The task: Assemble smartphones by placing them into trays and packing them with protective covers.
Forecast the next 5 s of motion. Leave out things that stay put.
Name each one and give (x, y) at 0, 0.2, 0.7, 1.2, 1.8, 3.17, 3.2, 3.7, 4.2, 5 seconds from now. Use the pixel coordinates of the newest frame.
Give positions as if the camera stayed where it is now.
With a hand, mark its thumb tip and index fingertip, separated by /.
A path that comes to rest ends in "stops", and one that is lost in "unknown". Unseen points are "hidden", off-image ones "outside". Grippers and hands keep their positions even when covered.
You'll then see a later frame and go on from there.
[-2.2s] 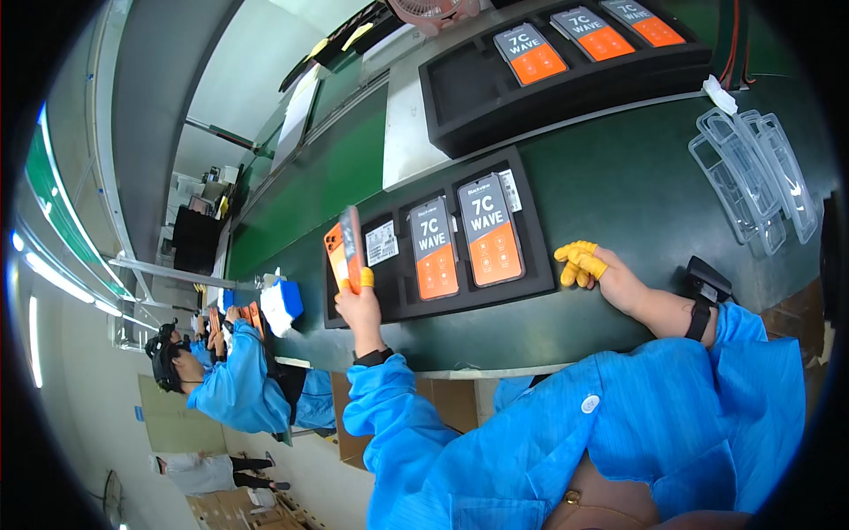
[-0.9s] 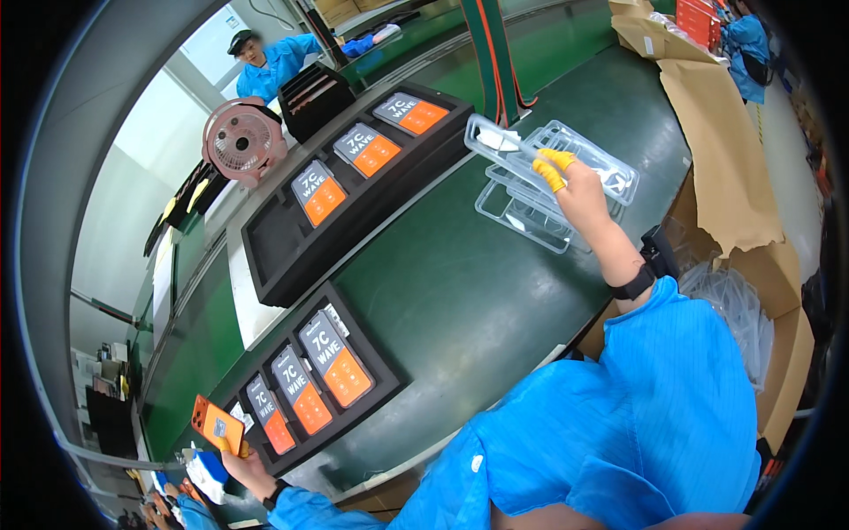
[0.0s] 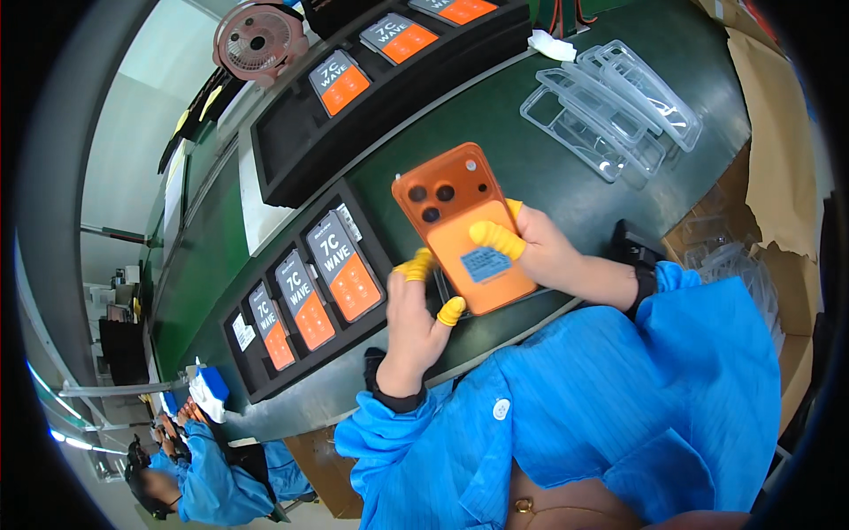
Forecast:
orange smartphone with 7C WAVE screen film: (464, 228) (473, 239) (491, 278) (476, 268) (484, 262) (433, 245) (429, 244) (408, 265) (282, 328) (259, 341)
clear phone case: (451, 298) (451, 298) (482, 291) (467, 277) (477, 268) (410, 268) (406, 267) (384, 286) (274, 334) hidden
left hand: (463, 299)/(428, 259) (473, 325)/(429, 251) (478, 323)/(431, 250) (482, 340)/(437, 284) (469, 305)/(442, 289) (446, 314)/(438, 294) (442, 315)/(436, 297) (418, 328)/(415, 316) (270, 381)/(284, 370) (257, 377)/(259, 380)
right hand: (478, 230)/(464, 225) (495, 261)/(498, 240) (521, 301)/(498, 217) (498, 297)/(485, 208) (444, 275)/(426, 241) (415, 290)/(406, 264) (414, 288)/(405, 262) (383, 308)/(381, 284) (420, 234)/(420, 213) (404, 279)/(411, 236)

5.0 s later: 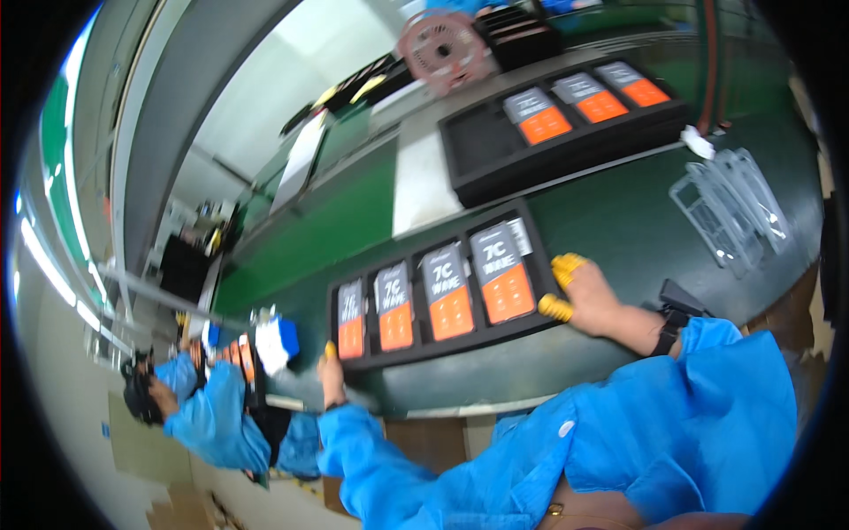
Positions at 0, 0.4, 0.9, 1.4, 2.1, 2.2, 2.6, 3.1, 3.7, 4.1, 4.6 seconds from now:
orange smartphone with 7C WAVE screen film: (350, 319) (365, 337) (453, 140) (451, 137) (461, 130) stops
orange smartphone with 7C WAVE screen film: (394, 306) (453, 308) (521, 112) (517, 109) stops
black foam phone tray: (431, 294) (495, 286) (550, 108) (549, 106) (552, 100) stops
left hand: (333, 351)/(331, 355) (337, 380)/(346, 372) (422, 166)/(429, 168) (407, 176)/(416, 172) (560, 260)/(549, 256) (559, 259)/(549, 255) (554, 262)/(543, 257) (530, 252)/(529, 250) (567, 264)/(563, 264) (588, 264)/(580, 266) unknown
right hand: (545, 303)/(559, 269) (639, 243)/(636, 222) (654, 69)/(655, 65) (659, 87)/(660, 91) (680, 240)/(689, 214) (686, 232)/(691, 211) (698, 241)/(701, 222) (761, 347)/(777, 338) (736, 382)/(746, 375) (726, 377)/(733, 370) (731, 374)/(738, 367)

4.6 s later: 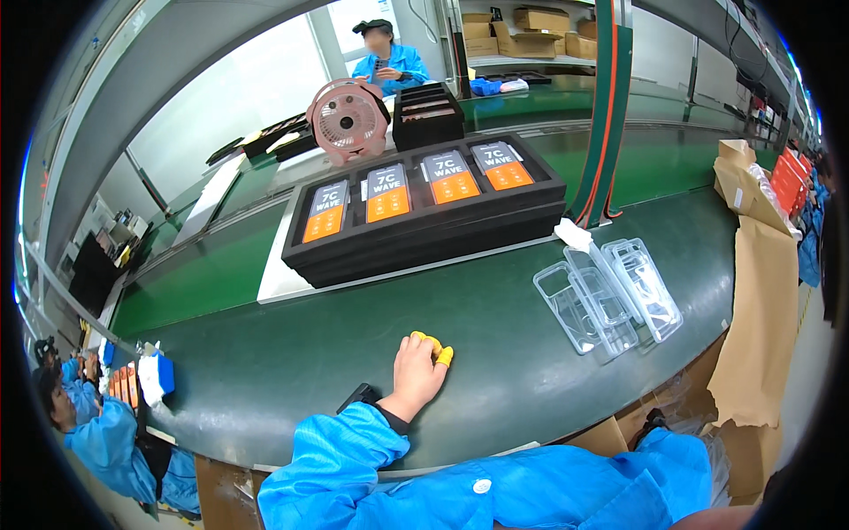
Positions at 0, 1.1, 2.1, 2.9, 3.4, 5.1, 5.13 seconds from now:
bunch of clear phone cases: hidden hidden (664, 404) (750, 369) (604, 204) (400, 358) (395, 359)
right hand: (621, 449)/(629, 442) (622, 452)/(630, 444) (668, 415)/(676, 400) (774, 384)/(784, 371) (651, 249)/(659, 216) (405, 393)/(396, 364) (406, 390)/(397, 364)

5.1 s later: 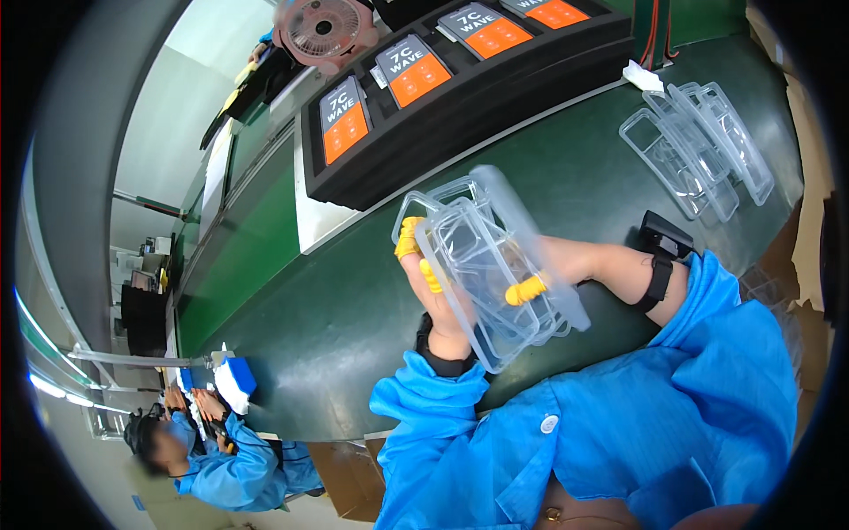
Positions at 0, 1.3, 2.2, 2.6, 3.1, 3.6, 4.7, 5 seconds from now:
bunch of clear phone cases: (491, 268) (483, 234) (501, 186) (491, 212) (492, 216) (513, 241) (499, 222) (525, 238)
small stack of clear phone cases: hidden (395, 217) (365, 309) (376, 306) stops
clear phone case: hidden (562, 189) (562, 150) (563, 160) (550, 156) (596, 223) hidden hidden
left hand: (424, 257)/(425, 225) (444, 239)/(419, 228) (355, 306)/(338, 300) (445, 257)/(437, 232) (473, 235)/(475, 219) (487, 241)/(487, 237) (506, 254)/(473, 226) (536, 292)/(480, 225)
right hand: (514, 304)/(492, 271) (515, 255)/(495, 214) (525, 201)/(507, 177) (518, 229)/(492, 198) (523, 219)/(505, 159) (583, 172)/(575, 166) (529, 190)/(527, 146) (533, 287)/(512, 213)

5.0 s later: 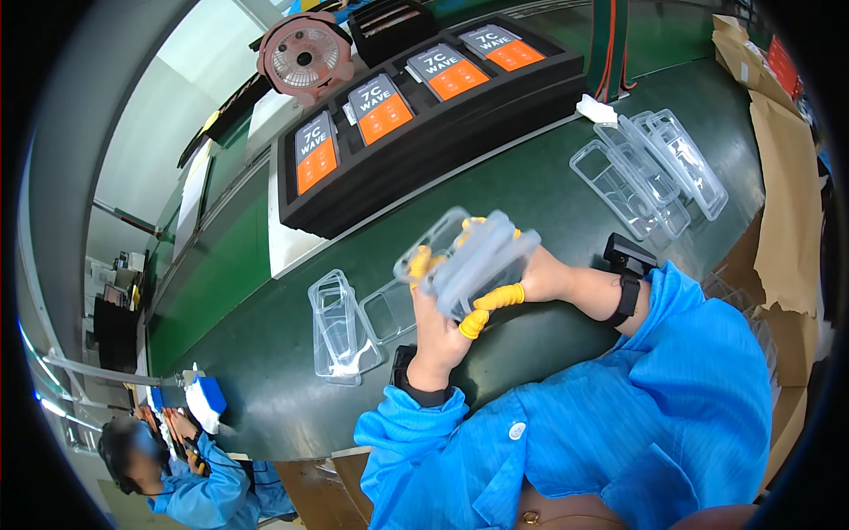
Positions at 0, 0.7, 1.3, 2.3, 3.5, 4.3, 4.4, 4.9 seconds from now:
bunch of clear phone cases: (475, 262) (483, 260) (477, 261) (472, 281) (594, 170) (639, 158) (629, 168) (629, 168)
clear phone case: hidden (424, 252) (408, 256) (427, 267) (449, 281) (451, 270) (452, 271) (449, 278)
clear phone case: hidden hidden (445, 229) (474, 239) (480, 262) (492, 253) (490, 254) (488, 275)
left hand: (486, 311)/(435, 252) (446, 285)/(440, 275) (439, 278)/(431, 260) (427, 295)/(440, 276) (412, 278)/(433, 271) (423, 271)/(441, 262) (421, 276)/(441, 267) (439, 299)/(450, 279)
right hand: (483, 306)/(463, 240) (480, 294)/(474, 225) (479, 290)/(483, 224) (481, 306)/(474, 250) (588, 178)/(584, 129) (606, 204)/(603, 167) (554, 219)/(556, 169) (492, 269)/(490, 253)

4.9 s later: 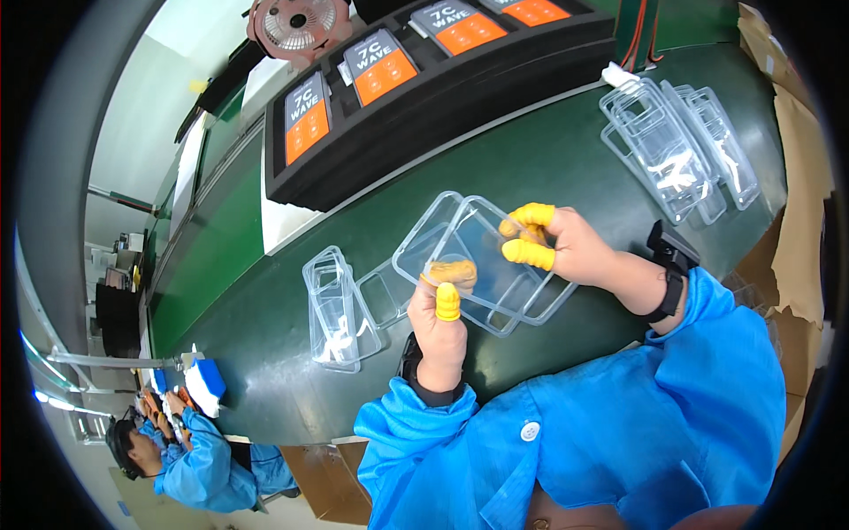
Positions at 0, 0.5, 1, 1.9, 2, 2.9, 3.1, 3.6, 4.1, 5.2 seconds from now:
clear phone case: (458, 265) (483, 292) (499, 310) (445, 270) stops
clear phone case: (501, 260) (511, 283) (530, 294) (506, 239) (496, 258) (419, 249) (420, 251) (414, 250) (556, 195) hidden
left hand: (445, 288)/(458, 263) (444, 299)/(462, 281) (501, 307)/(500, 303) (428, 278)/(432, 252) (461, 290)/(488, 271) (437, 285)/(442, 279) (442, 288)/(448, 282) (441, 286)/(444, 277) (399, 276)/(425, 264) (410, 295)/(388, 304)
right hand: (506, 253)/(503, 233) (518, 279)/(517, 265) (505, 215)/(517, 156) (536, 286)/(551, 293) (532, 294)/(540, 300) (580, 177)/(530, 172) (520, 283)/(501, 212) (546, 192)/(529, 168) (614, 214)/(623, 200) (516, 247)/(507, 198)

